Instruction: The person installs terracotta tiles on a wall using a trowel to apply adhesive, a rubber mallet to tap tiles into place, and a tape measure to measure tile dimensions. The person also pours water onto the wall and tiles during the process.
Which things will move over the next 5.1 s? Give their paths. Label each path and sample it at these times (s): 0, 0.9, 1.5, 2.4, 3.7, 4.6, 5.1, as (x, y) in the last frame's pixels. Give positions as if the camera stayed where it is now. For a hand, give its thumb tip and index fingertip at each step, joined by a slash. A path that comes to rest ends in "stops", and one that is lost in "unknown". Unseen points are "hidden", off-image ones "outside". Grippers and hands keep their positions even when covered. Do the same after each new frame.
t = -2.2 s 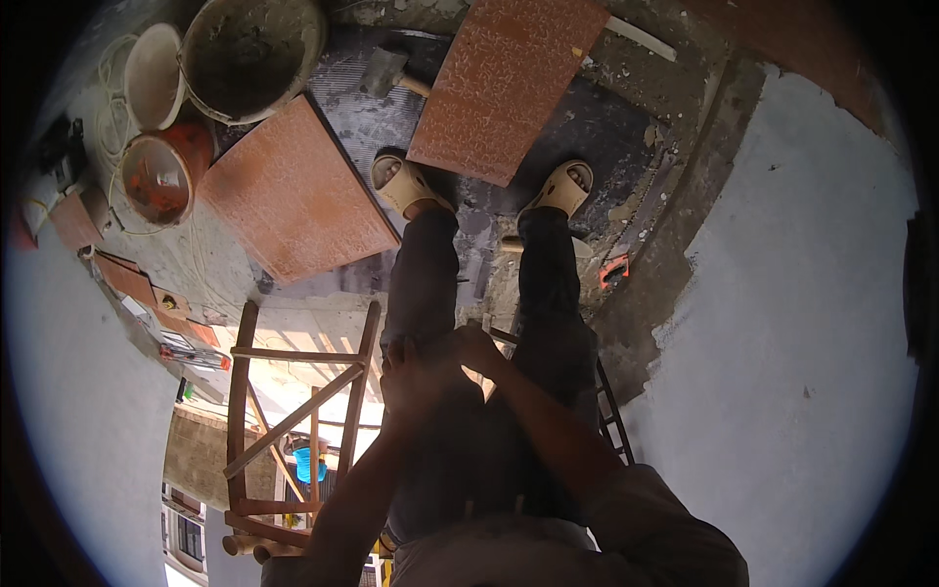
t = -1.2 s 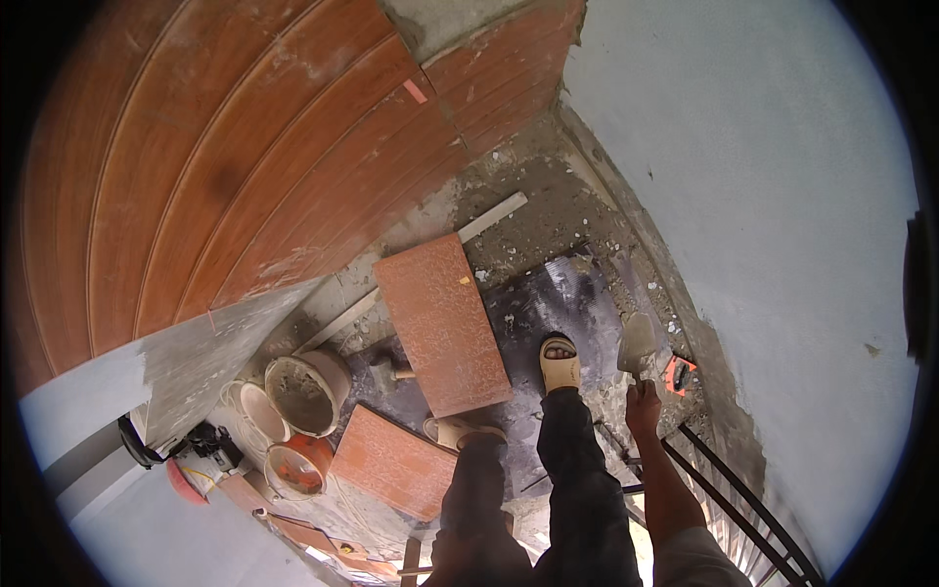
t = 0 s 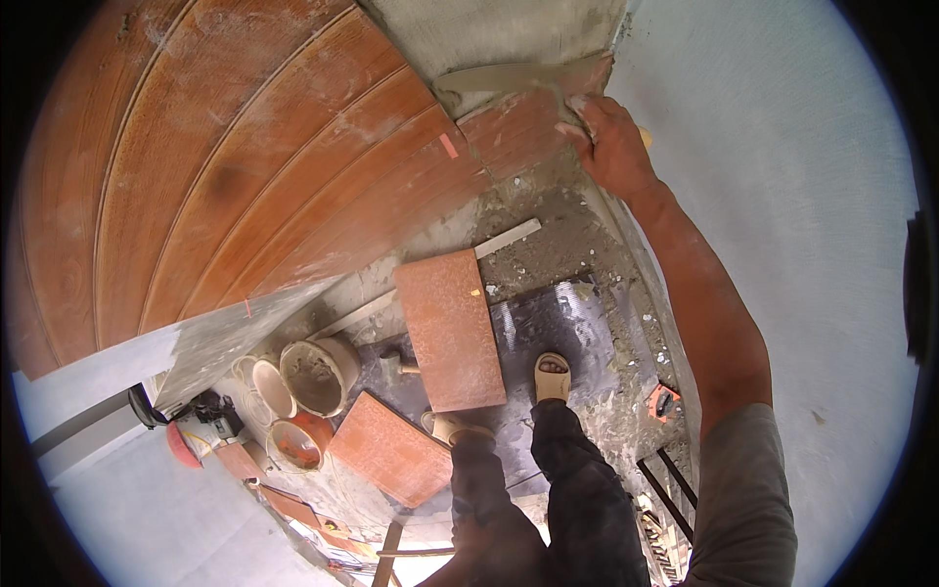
wooden-handled trowel: (546, 88) (503, 102) (521, 345) (328, 393) stops
orange water bucket: (299, 442) (299, 442) (299, 442) (299, 442) (302, 503) outside (296, 559)
printed plastic cup: (308, 445) (308, 445) (308, 445) (308, 445) (308, 445) (336, 408) (379, 354)
left hand: (498, 526)/(471, 514) (497, 524)/(468, 513) (509, 520)/(486, 511) (376, 475)/(383, 478) (254, 536)/(276, 530) outside outside
right hand: (577, 130)/(571, 104) (544, 160)/(554, 137) (537, 398)/(537, 386) (336, 389)/(354, 377) (330, 509)/(336, 489) (305, 562)/(303, 548) outside

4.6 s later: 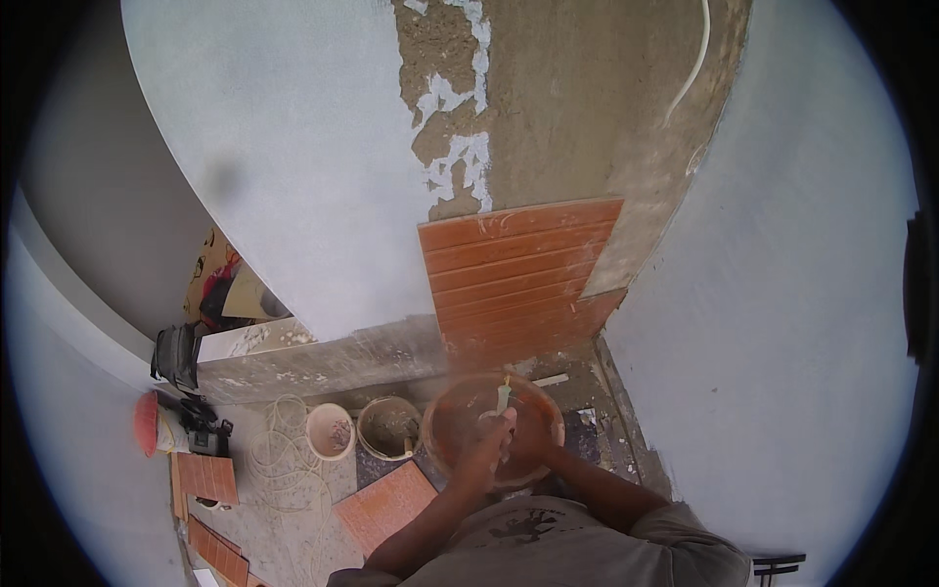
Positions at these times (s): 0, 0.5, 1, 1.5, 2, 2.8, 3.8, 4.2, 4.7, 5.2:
orange water bucket: (491, 430) (495, 431) (498, 403) (518, 417) (525, 393) (583, 405) (544, 426) (529, 434) (508, 466) (524, 453)
printed plastic cup: (430, 436) (510, 385) outside (626, 47) outside (527, 434) outside (631, 252) (617, 269) (603, 285)
left hand: (506, 414)/(512, 425) (477, 386)/(499, 394) (470, 406)/(488, 409) (507, 388)/(524, 402) (529, 381)/(543, 394) (602, 362)/(601, 374) (581, 358)/(583, 366) (523, 421)/(524, 422) (497, 456)/(496, 453) (516, 448)/(518, 450)
right hand: (501, 434)/(505, 421) (532, 396)/(541, 370) outside (663, 26)/(671, 10) outside (572, 408)/(574, 402) outside (660, 262)/(665, 259) (510, 477)/(510, 469) (654, 275)/(658, 273)

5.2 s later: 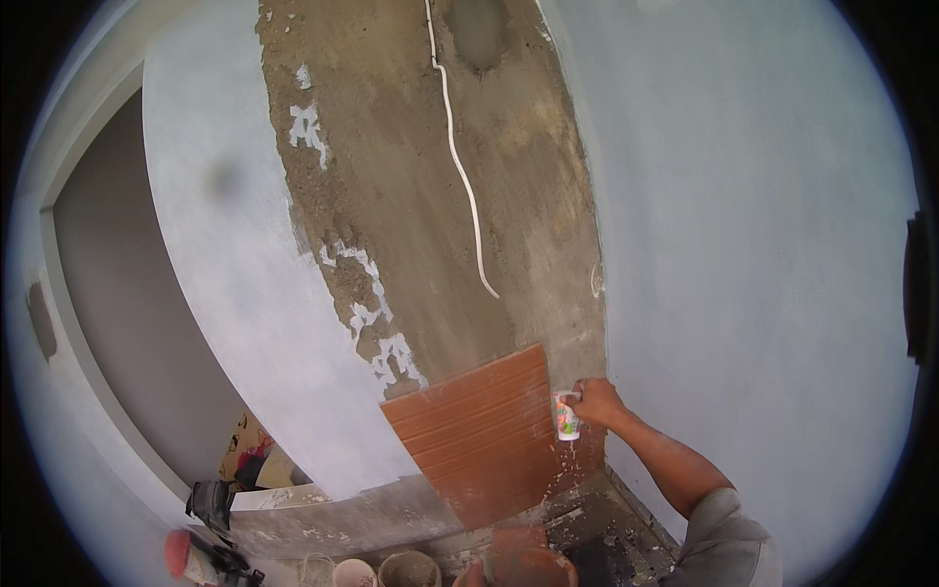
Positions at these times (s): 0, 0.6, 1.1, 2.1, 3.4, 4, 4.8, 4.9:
orange water bucket: (516, 569) (538, 566) (562, 550) (528, 580) outside (512, 584) (494, 586) (492, 586)
printed plastic cup: (566, 415) (529, 440) (562, 570) (588, 467) (526, 433) (524, 545) (391, 321) (371, 160)
left hand: (481, 554)/(491, 559) (496, 546)/(511, 554) (516, 535)/(533, 546) (455, 584)/outside (476, 586)/outside (483, 565)/(505, 574) (456, 551)/(473, 557) (457, 547)/(475, 553)
right hand: (562, 394)/(574, 390) (532, 440)/(535, 433) (545, 564)/(548, 556) (589, 474)/(594, 468) (524, 436)/(518, 424) (514, 535)/(511, 522) (386, 326)/(405, 311) (346, 167)/(373, 161)

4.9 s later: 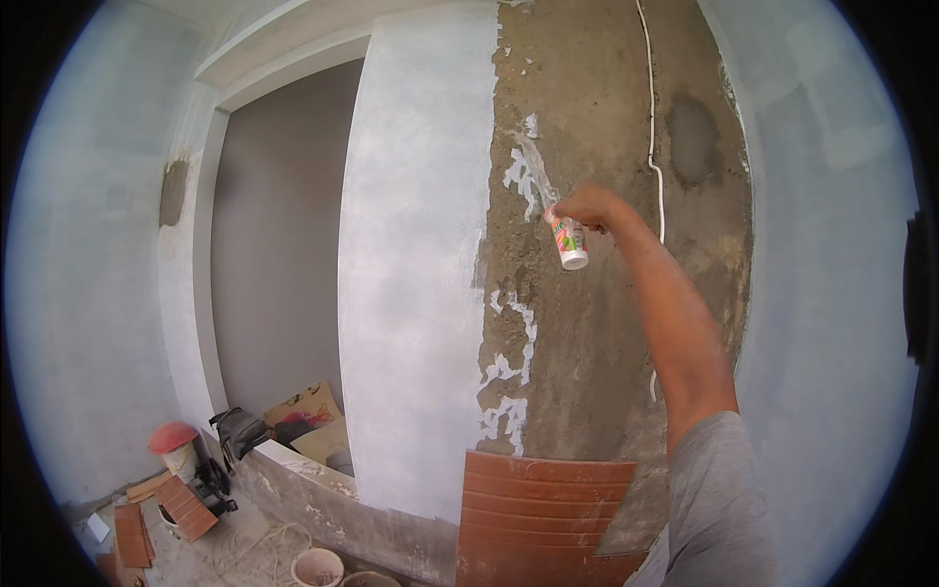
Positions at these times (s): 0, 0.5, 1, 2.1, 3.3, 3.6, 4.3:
printed plastic cup: (568, 238) outside outside (600, 461) (683, 567) (594, 570) outside
right hand: (544, 233)/(568, 239) (482, 583)/(497, 583) outside (587, 443)/(603, 436) (685, 557)/(695, 561) (599, 565)/(605, 564) unknown

